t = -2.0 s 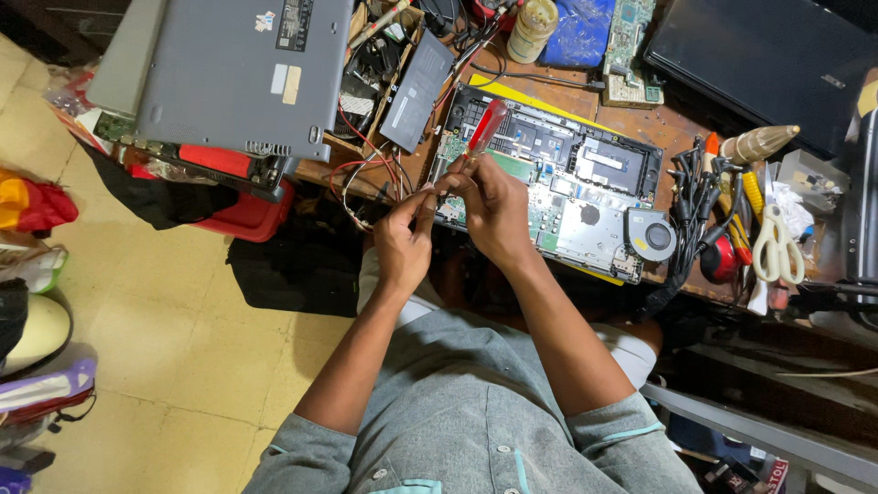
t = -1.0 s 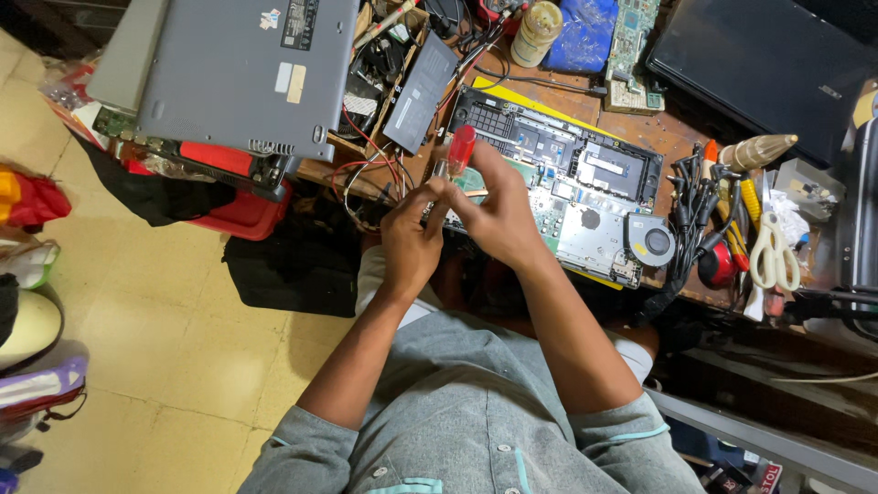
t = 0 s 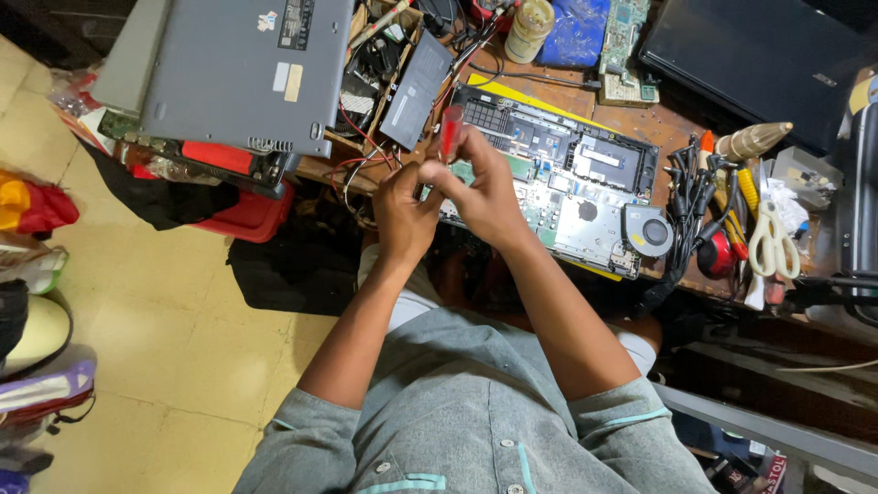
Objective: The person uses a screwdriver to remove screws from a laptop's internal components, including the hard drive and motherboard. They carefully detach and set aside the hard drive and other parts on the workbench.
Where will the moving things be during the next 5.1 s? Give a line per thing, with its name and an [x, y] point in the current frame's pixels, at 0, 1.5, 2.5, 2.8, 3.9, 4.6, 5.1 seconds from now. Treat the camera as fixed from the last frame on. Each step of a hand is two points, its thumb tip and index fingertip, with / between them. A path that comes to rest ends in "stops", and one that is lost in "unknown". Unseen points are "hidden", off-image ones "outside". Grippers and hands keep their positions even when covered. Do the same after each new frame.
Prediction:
red-handled screwdriver: [446, 155] [497, 124] [467, 129] [462, 130] [444, 152] [427, 144] [446, 126]
left hand: [452, 179]/[443, 184] [445, 198]/[432, 195] [428, 193]/[442, 165] [430, 190]/[443, 161] [434, 172]/[446, 162] [436, 164]/[438, 171] [444, 175]/[432, 162]
right hand: [440, 157]/[435, 150] [469, 145]/[456, 136] [453, 152]/[441, 150] [450, 151]/[440, 151] [435, 116]/[457, 131] [451, 114]/[409, 124] [434, 146]/[424, 147]

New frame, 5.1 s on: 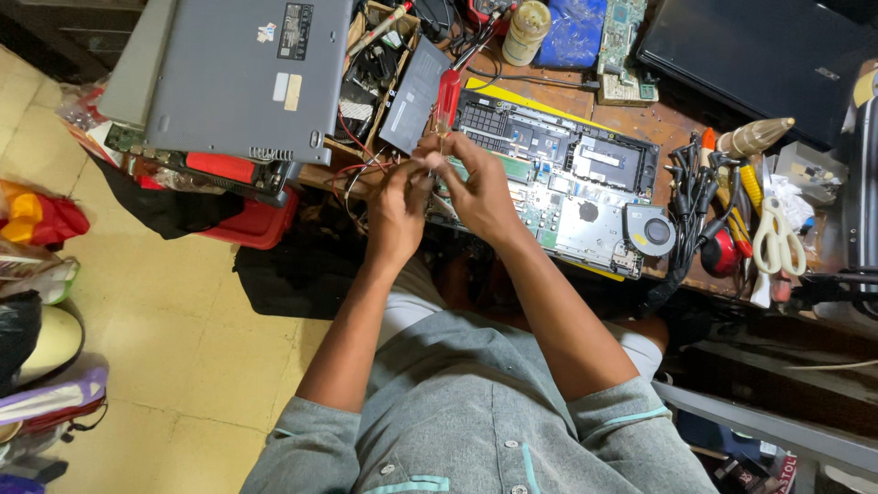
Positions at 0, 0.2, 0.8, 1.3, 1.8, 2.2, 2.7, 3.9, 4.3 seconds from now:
red-handled screwdriver: [442, 132] [437, 145] [459, 142] [599, 125] [770, 128] [701, 155] [709, 141] [726, 156] [699, 156]
left hand: [442, 179]/[430, 167] [404, 179]/[411, 168] [415, 196]/[424, 183] [451, 185]/[453, 184] [534, 193]/[542, 183] [533, 188]/[532, 176] stops
right hand: [431, 151]/[421, 153] [421, 171]/[424, 169] [433, 172]/[424, 169] [515, 150]/[506, 141] [651, 166]/[633, 161] [594, 196]/[576, 191] [593, 191]/[576, 192] [602, 235]/[612, 205] [596, 198]/[590, 186]

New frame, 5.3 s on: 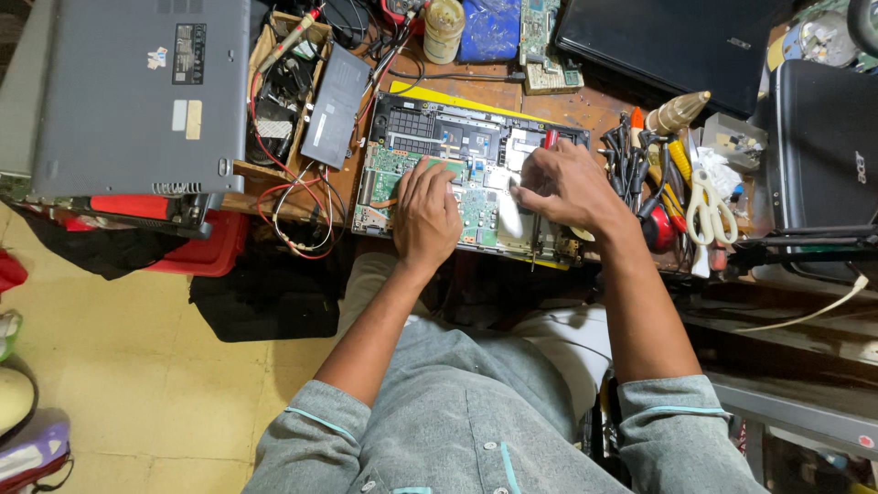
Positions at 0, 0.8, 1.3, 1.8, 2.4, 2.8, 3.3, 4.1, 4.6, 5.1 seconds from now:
left hand: [446, 190]/[453, 177] [367, 176]/[371, 166] [418, 210]/[420, 199] [419, 208]/[421, 196] [418, 208]/[420, 197] [431, 221]/[428, 209] [449, 237]/[442, 229] [448, 232]/[445, 234] [446, 236]/[443, 237] [414, 203]/[419, 201]
right hand: [517, 196]/[532, 190] [486, 214]/[486, 206] [456, 233]/[458, 227] [452, 225]/[461, 229] [463, 232]/[467, 233] [463, 240]/[469, 236] [455, 237]/[456, 233] [457, 235]/[457, 235] [455, 237]/[457, 241] [503, 219]/[502, 205]

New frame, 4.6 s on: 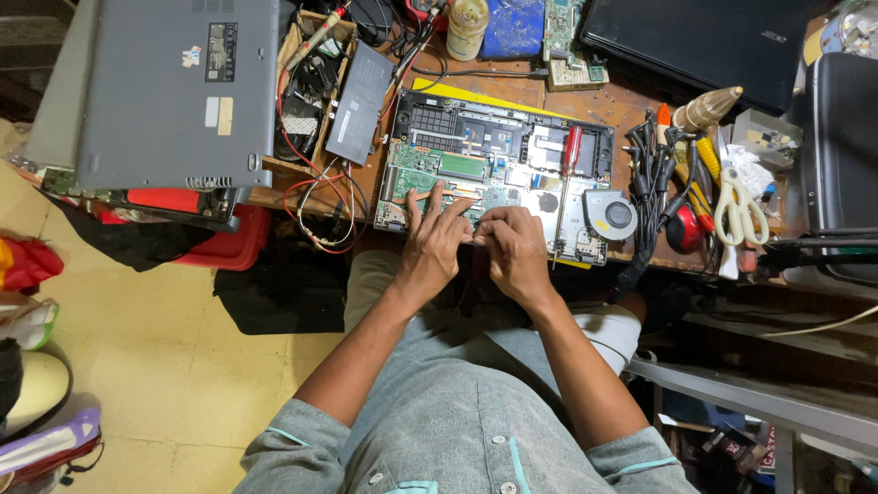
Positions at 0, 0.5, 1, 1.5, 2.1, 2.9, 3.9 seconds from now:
left hand: [468, 233]/[465, 233] [437, 199]/[441, 197] [402, 146]/[391, 151] [404, 135]/[392, 149] [394, 135]/[385, 147] [390, 132]/[384, 153] [398, 134]/[381, 152]
right hand: [476, 233]/[479, 237] [526, 216]/[526, 202] [613, 169]/[613, 159] [583, 163]/[598, 179] [596, 148]/[607, 156] [604, 143]/[614, 151] [619, 137]/[628, 143]

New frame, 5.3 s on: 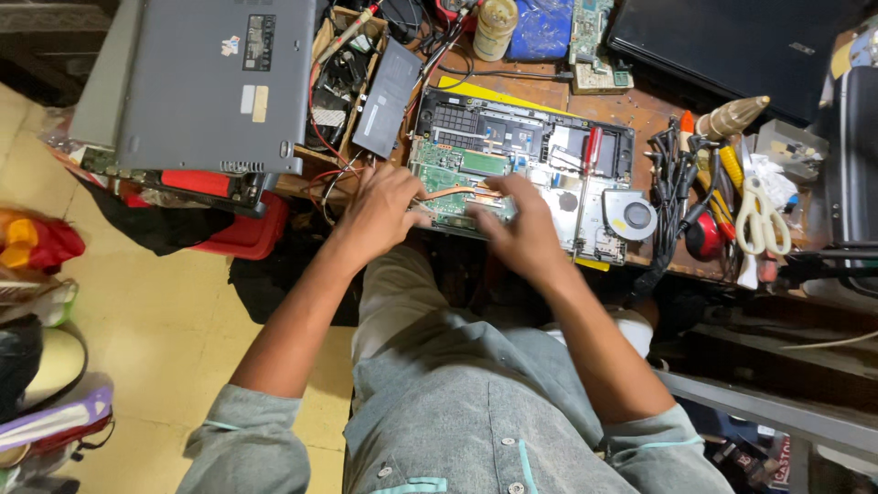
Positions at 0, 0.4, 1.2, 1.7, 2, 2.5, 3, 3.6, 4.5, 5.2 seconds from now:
left hand: [422, 212]/[422, 199] [407, 224]/[415, 203] [408, 237]/[413, 207] [407, 225]/[413, 210] [433, 222]/[414, 187] [417, 195]/[415, 188] [419, 198]/[412, 184] [417, 199]/[407, 188] [415, 199]/[405, 204] [433, 226]/[416, 216]
right hand: [491, 199]/[497, 175] [423, 231]/[430, 209] [425, 225]/[430, 214] [420, 227]/[430, 217] [516, 202]/[526, 187] [553, 211]/[550, 208] [541, 200]/[548, 191] [541, 205]/[548, 195] stops

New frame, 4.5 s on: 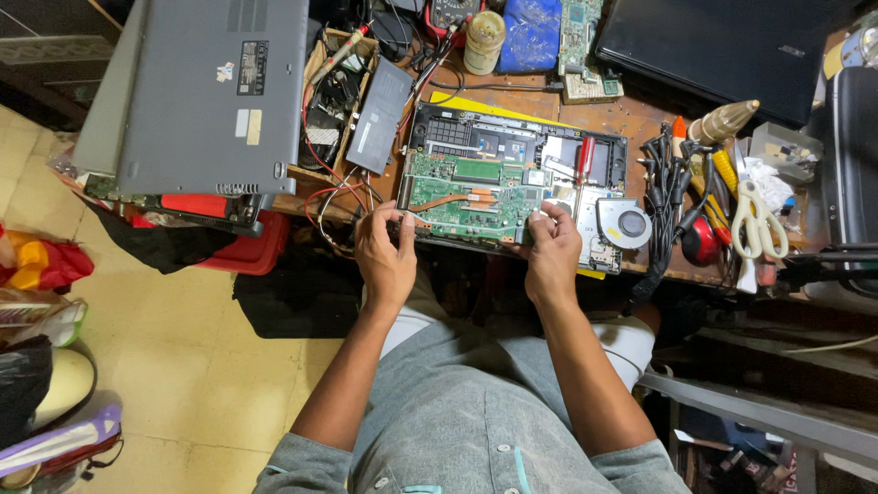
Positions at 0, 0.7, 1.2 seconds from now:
green motherboard with copper heat pipe: [473, 200] [472, 200] [522, 159]
left hand: [407, 216]/[397, 221] [427, 241]/[410, 232] [437, 231]/[410, 216]
right hand: [535, 216]/[540, 206] [530, 218]/[535, 205] [575, 200]/[589, 183]

